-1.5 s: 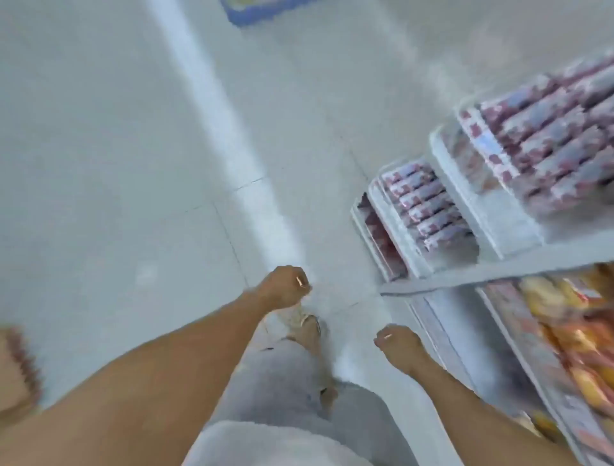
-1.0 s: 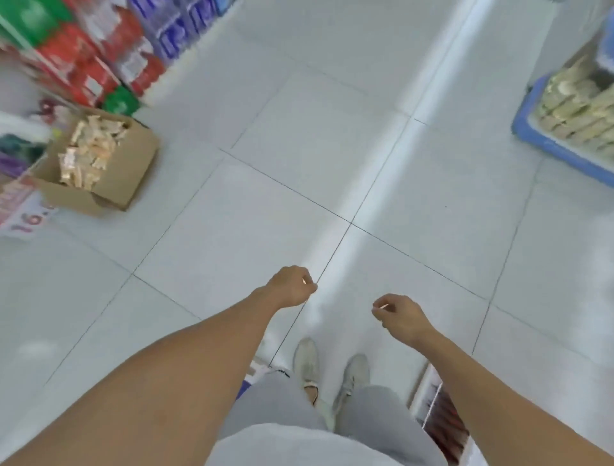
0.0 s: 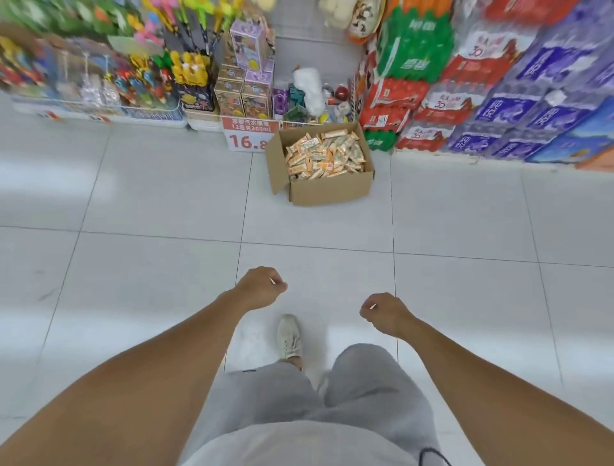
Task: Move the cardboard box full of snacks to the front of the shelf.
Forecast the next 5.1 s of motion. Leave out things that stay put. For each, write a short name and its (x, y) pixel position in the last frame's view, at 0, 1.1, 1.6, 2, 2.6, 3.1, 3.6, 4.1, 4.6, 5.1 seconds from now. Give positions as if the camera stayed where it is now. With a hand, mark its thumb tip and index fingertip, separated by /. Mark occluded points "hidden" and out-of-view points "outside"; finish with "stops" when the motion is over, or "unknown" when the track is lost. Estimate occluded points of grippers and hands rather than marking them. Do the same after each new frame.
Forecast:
cardboard box of snacks: (323, 163) (322, 176) (327, 177) (301, 173) (203, 277) outside outside outside outside outside
left hand: (285, 284)/(282, 289) (291, 157)/(278, 159) (285, 175)/(286, 176) (272, 175)/(272, 179) (311, 320)/(307, 322) outside outside outside outside outside
right hand: (363, 311)/(364, 314) (364, 150)/(371, 151) (366, 169)/(365, 169) (358, 133)/(356, 136) (219, 170)/(218, 172) (124, 411)/(127, 417) outside outside outside outside

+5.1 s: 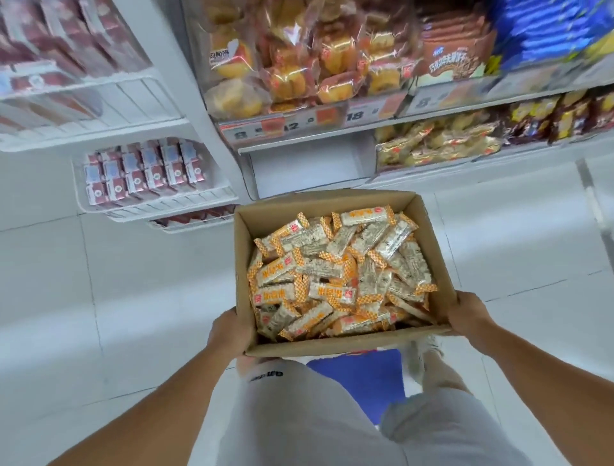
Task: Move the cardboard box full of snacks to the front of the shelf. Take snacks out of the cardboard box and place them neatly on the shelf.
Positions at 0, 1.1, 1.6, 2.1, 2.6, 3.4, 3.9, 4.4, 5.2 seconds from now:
cardboard box of snacks: (341, 274) (322, 248) (307, 227) stops
bunch of orange-and-white snack bars: hidden hidden (329, 234) (327, 232) (330, 230) (323, 225) (324, 221) (323, 199) (259, 129)
left hand: (252, 313)/(256, 323) (271, 284)/(272, 283) (328, 248)/(321, 232) (325, 245)/(321, 227) (317, 229)/(317, 230) (323, 223)/(323, 219) (332, 219)/(330, 207) (334, 192)/(329, 183) (284, 189)/(283, 181)
right hand: (440, 302)/(437, 309) (376, 262)/(374, 261) (362, 244)/(338, 231) (344, 241)/(331, 230) (331, 230)/(328, 226) (333, 220)/(326, 214) (331, 215)/(322, 207) (330, 195)/(313, 190) (267, 137)/(254, 119)

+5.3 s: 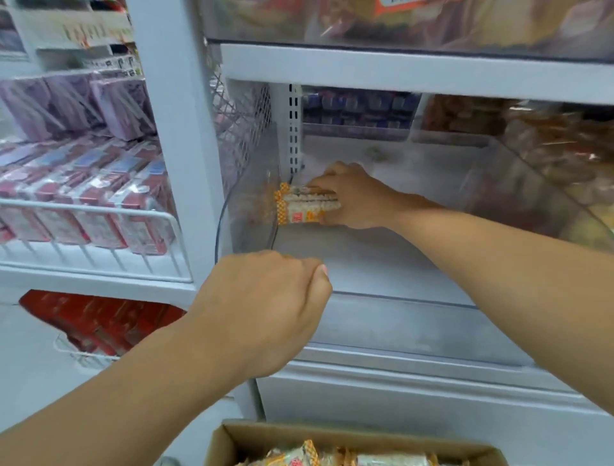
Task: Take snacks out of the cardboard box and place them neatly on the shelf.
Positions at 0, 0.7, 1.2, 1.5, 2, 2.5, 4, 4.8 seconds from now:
left hand: (321, 268)/(321, 278) (326, 261)/(320, 278) (321, 256)/(319, 275) (325, 261)/(319, 277) (325, 259)/(317, 280) (324, 260)/(316, 282) outside outside
right hand: (315, 220)/(306, 188) (317, 211)/(325, 183) (312, 215)/(319, 194) (320, 217)/(318, 193) (310, 212)/(314, 187) (310, 212)/(317, 183) outside outside

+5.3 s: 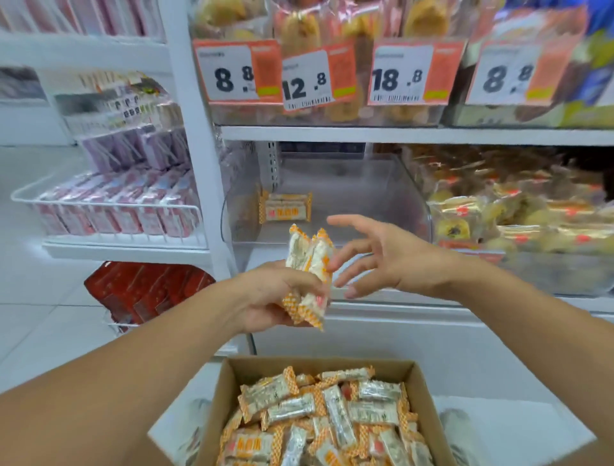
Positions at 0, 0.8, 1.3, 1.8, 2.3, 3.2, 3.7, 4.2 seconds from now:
bunch of orange-and-white snack bars: (309, 276) (323, 205) (283, 222) stops
left hand: (336, 302)/(335, 282) (270, 179)/(268, 193) (282, 226)/(276, 243) (281, 222)/(267, 242) stops
right hand: (346, 299)/(326, 223) (316, 203)/(328, 192) (279, 222)/(285, 209) (279, 225)/(285, 195) (277, 228)/(284, 196) (291, 236)/(302, 198) (287, 226)/(297, 199) (285, 219)/(298, 193)

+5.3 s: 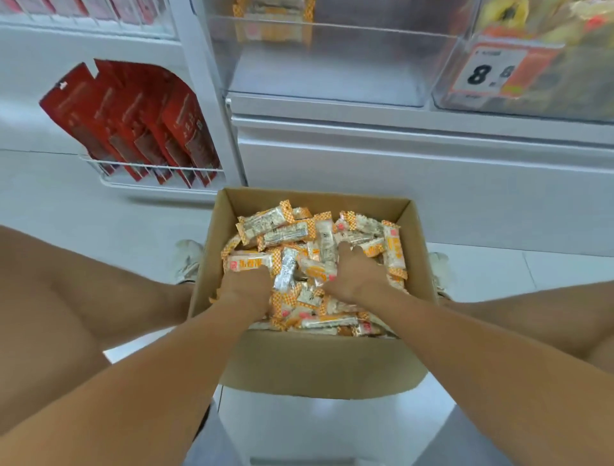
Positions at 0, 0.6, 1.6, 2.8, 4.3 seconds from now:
bunch of orange-and-white snack bars: (312, 271) (323, 242) outside (274, 18) (271, 19)
left hand: (267, 304)/(257, 271) (293, 209)/(300, 216) outside outside/(247, 23) outside/(254, 34)
right hand: (324, 285)/(342, 249) (349, 246)/(363, 259) outside (283, 50)/(290, 12) (285, 36)/(299, 0)

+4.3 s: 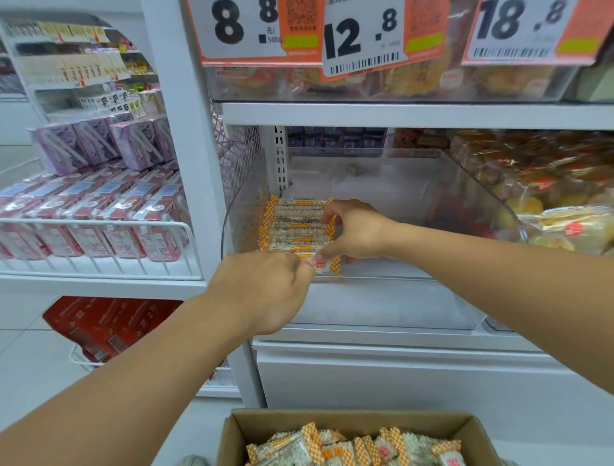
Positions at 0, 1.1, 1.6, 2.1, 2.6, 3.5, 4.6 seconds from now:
bunch of orange-and-white snack bars: (301, 256) (300, 269) (300, 269) (300, 269) (300, 269) (300, 269) hidden
bunch of orange-and-white snack bars: hidden hidden outside outside (419, 317) (369, 221) (368, 265)
left hand: (309, 250)/(287, 283) (341, 357)/(321, 349) outside outside (332, 256)/(368, 295) (338, 202)/(336, 208) (383, 223)/(356, 213)
right hand: (313, 258)/(323, 222) (377, 377)/(396, 395) outside outside (449, 343)/(409, 297) (382, 232)/(358, 228) (376, 217)/(362, 286)

